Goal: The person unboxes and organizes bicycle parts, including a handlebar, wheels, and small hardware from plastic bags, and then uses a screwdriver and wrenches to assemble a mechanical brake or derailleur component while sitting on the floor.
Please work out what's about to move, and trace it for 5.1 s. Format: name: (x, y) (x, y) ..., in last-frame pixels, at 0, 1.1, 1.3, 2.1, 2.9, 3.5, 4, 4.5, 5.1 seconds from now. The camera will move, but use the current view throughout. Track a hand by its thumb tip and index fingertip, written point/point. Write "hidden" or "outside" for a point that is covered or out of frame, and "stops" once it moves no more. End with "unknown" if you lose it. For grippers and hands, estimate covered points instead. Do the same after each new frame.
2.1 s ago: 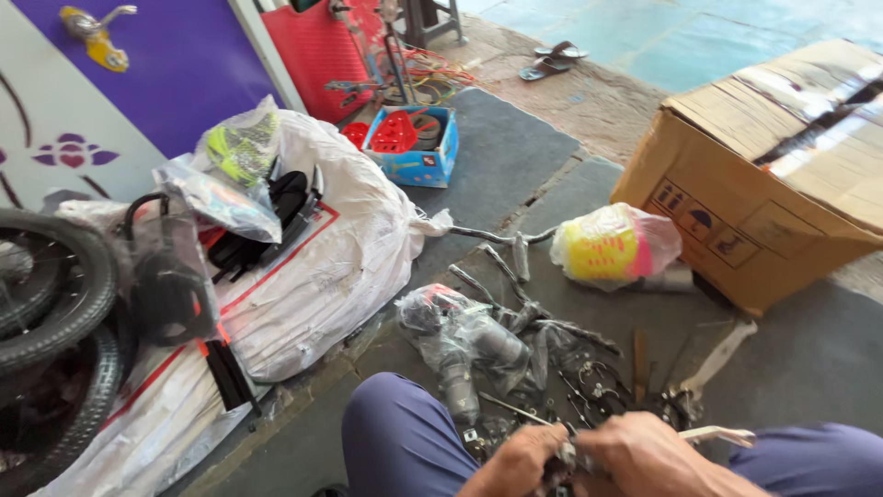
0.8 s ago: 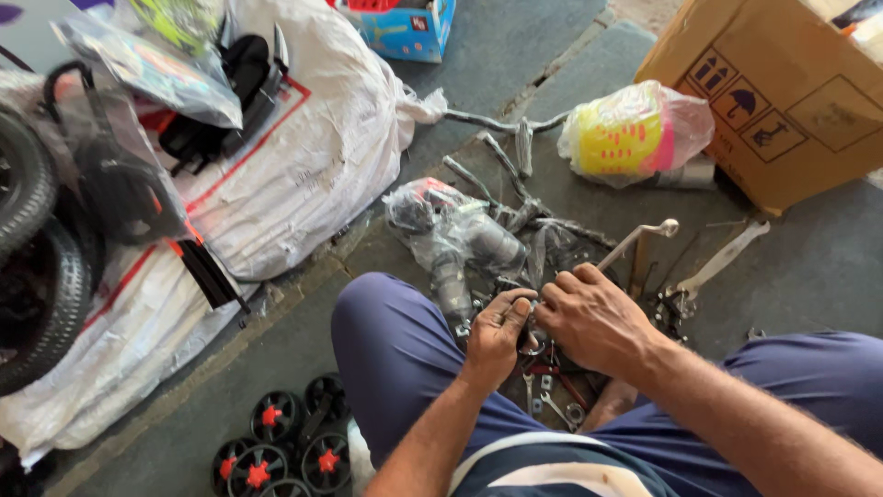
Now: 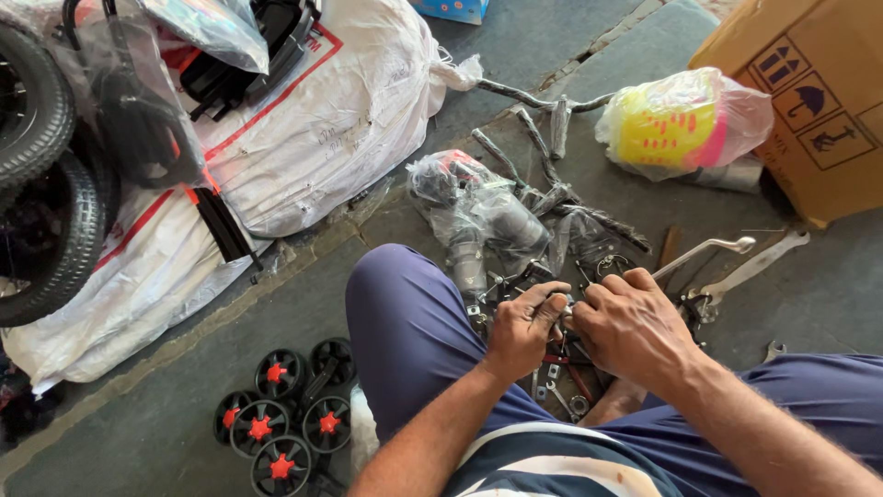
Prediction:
black caliper brake: (563, 315) (567, 308) (576, 308) (827, 287) outside stops
long silver ring spanner: (669, 268) (590, 303) (595, 306) outside (679, 313) (692, 234) (674, 240) (621, 297) (605, 329)
black caliper brake: hidden hidden hidden (681, 288) (657, 251) (705, 184) (713, 202) (663, 261) (724, 269)
black caliper brake: hidden hidden hidden hidden hidden (639, 260) (598, 256) (604, 251) (613, 244)
left hand: (566, 298)/(568, 288) (552, 288)/(568, 296) (558, 293)/(571, 297) (548, 293)/(551, 281) (520, 362)/(516, 357) (542, 316)/(540, 306) (569, 265)/(541, 228) (587, 287)/(537, 248) (617, 268)/(599, 223)
right hand: (584, 329)/(590, 322) (572, 302)/(570, 271) (576, 307)/(573, 272) (840, 293)/(867, 287) (617, 288)/(624, 274) (670, 244)/(672, 244) (641, 249)/(643, 252) (607, 288)/(615, 279) (583, 326)/(586, 293)

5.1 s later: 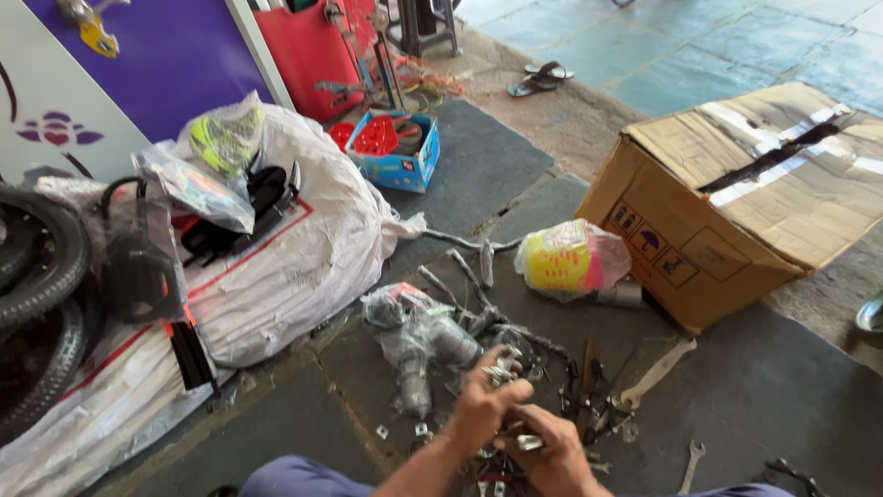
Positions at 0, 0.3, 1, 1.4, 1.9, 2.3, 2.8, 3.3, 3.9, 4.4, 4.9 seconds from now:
long silver ring spanner: (530, 442) (633, 376) (571, 409) (605, 411) (572, 427) (573, 410) (576, 389) (569, 398) (573, 397) (577, 398) (514, 487)
black caliper brake: (505, 373) (436, 377) (462, 388) (480, 402) (479, 401) (476, 373) (482, 352) (493, 354) (493, 353) (498, 353) (471, 333)
left hand: (523, 383)/(512, 347) (461, 364)/(484, 343) (484, 456)/(511, 421) (501, 443)/(497, 423) (507, 439)/(494, 428) (507, 434)/(494, 412) (505, 432)/(494, 409) (509, 433)/(492, 406) (507, 433)/(494, 411) (513, 438)/(498, 416) (473, 398)/(474, 377)
right hand: (512, 440)/(509, 408) (669, 354)/(657, 330) (549, 432)/(527, 402) (552, 435)/(539, 416) (537, 415)/(550, 418) (532, 404)/(547, 408) (525, 401)/(541, 403) (521, 396)/(537, 403) (533, 392)/(548, 406) (528, 404)/(541, 405) (505, 430)/(502, 431)

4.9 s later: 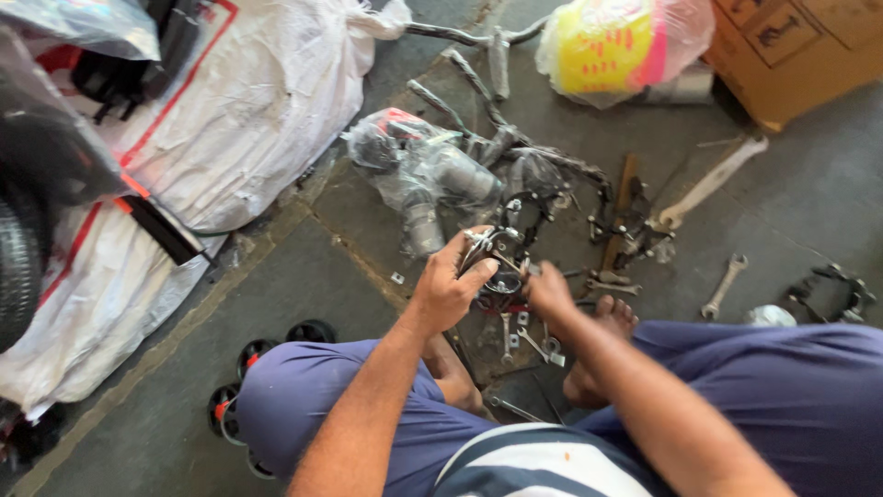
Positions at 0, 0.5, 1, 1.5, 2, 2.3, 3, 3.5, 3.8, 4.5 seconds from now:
long silver ring spanner: (557, 329) (495, 383) stops
black caliper brake: (483, 251) (467, 230) (511, 244) (439, 213) (447, 224) (453, 225) (453, 233) (426, 214) (459, 238) (510, 248)
green-handled screwdriver: (528, 290) (520, 286) (597, 185) (567, 315) (562, 342) (562, 347) (559, 344) (579, 275) (537, 293) (521, 293)
left hand: (492, 264)/(492, 237) (472, 241)/(481, 236) (512, 255)/(493, 226) (467, 235)/(439, 219) (469, 235)/(440, 226) (468, 235)/(443, 228) (470, 237)/(440, 232) (437, 222)/(421, 216) (466, 242)/(460, 237) (490, 251)/(494, 261)
right hand: (526, 272)/(524, 273) (525, 305)/(540, 298) (541, 259)/(556, 246) (600, 375)/(598, 327) (609, 397)/(605, 351) (607, 403)/(597, 364) (611, 387)/(606, 358) (603, 334)/(605, 303) (535, 312)/(548, 292) (526, 267)/(517, 268)

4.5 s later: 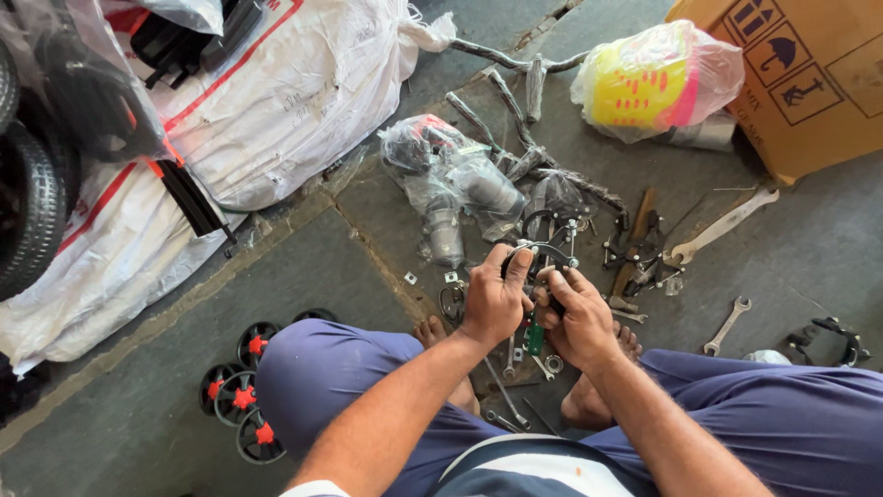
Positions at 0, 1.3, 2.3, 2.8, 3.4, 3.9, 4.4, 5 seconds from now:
black caliper brake: (541, 254) (513, 250) (515, 269) (531, 265) (556, 290) (564, 308) (560, 298) (564, 293)
small open-ended wrench: (626, 315) (626, 315) (631, 315) (588, 248) (555, 300) (569, 308) (573, 297) (574, 289)
left hand: (526, 252)/(526, 264) (537, 273)/(525, 238) (533, 286)/(524, 255) (539, 289)/(531, 244) (545, 322)/(554, 262) (556, 338)/(563, 272) (551, 281)/(573, 288) (557, 283)/(570, 280)
right hand: (553, 275)/(543, 275) (569, 327)/(572, 317) (642, 329)/(644, 323) (596, 270)/(589, 258) (562, 308)/(557, 305) (579, 321)/(574, 292) (574, 310)/(580, 282) (608, 303)/(575, 276)

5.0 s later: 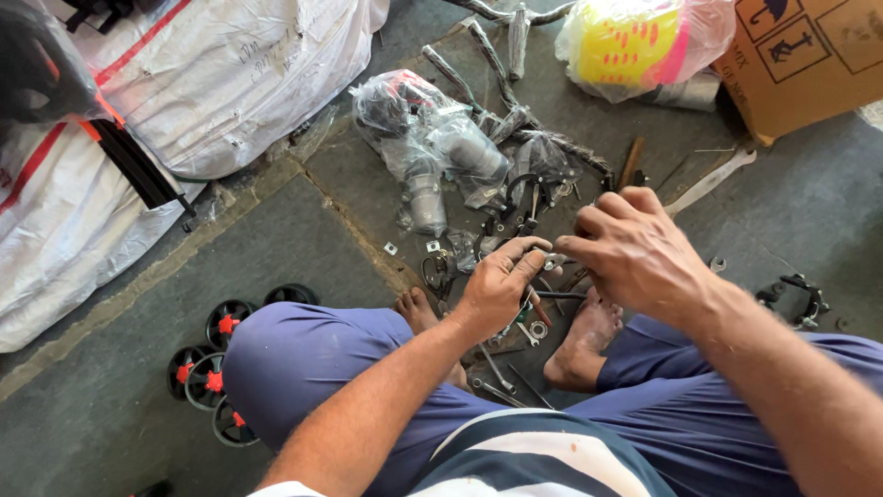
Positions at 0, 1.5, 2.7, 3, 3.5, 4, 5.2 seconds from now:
black caliper brake: (548, 262) (537, 259) (549, 290) (541, 285) (532, 273) (521, 266) (549, 280)
small open-ended wrench: (568, 258) (552, 275) (613, 286) (577, 278) (567, 259) (583, 259) outside
left hand: (542, 252)/(554, 248) (532, 247)/(554, 260) (551, 284)/(550, 322) (538, 257)/(553, 298) (523, 248)/(543, 270) (538, 250)/(542, 260) (535, 279)/(535, 292)
right hand: (595, 272)/(560, 244) (544, 275)/(539, 262) (594, 318)/(593, 287) (554, 295)/(557, 269) (542, 294)/(557, 268) (589, 283)/(561, 260) (557, 303)/(573, 256)

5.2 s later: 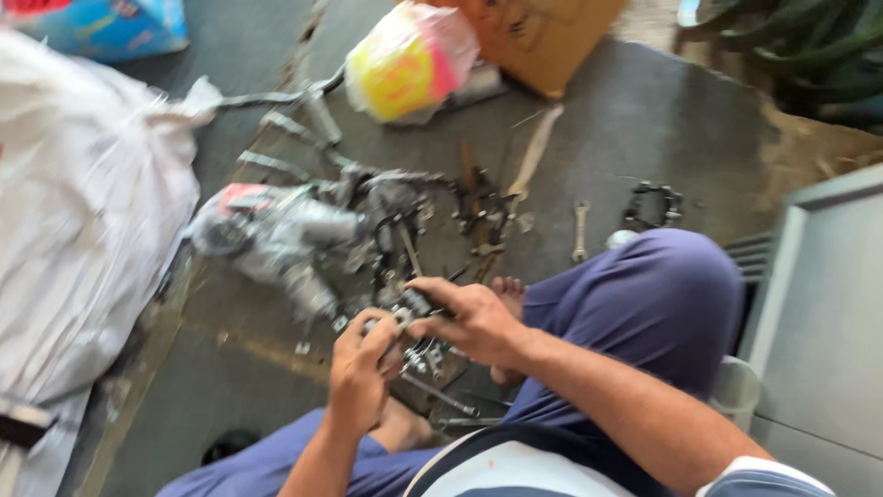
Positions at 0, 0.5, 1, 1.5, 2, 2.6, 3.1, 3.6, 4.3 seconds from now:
black caliper brake: (400, 315) (622, 192) (632, 230) (607, 209) stops
small open-ended wrench: (421, 306) (639, 172) (655, 226) hidden hidden (471, 195) (445, 218) (411, 272) (403, 279)
black caliper brake: (480, 214) (480, 214) (480, 214) (480, 214) (459, 200) (470, 220) (414, 258) (363, 293) (360, 274)
left hand: (384, 323)/(395, 332) (354, 340)/(353, 331) (370, 344)/(363, 338) (356, 267)/(354, 269) (287, 320)/(276, 314) (357, 292)/(347, 284) (406, 305)/(335, 264) (364, 303)/(385, 277) (324, 297)/(355, 304)
right hand: (413, 332)/(406, 283) (622, 176)/(643, 144) (648, 246)/(663, 192) (542, 130)/(520, 128) (467, 215)/(463, 213) (465, 208)/(480, 220) (434, 225)/(436, 247) (397, 284)/(388, 291) (392, 295)/(385, 301)

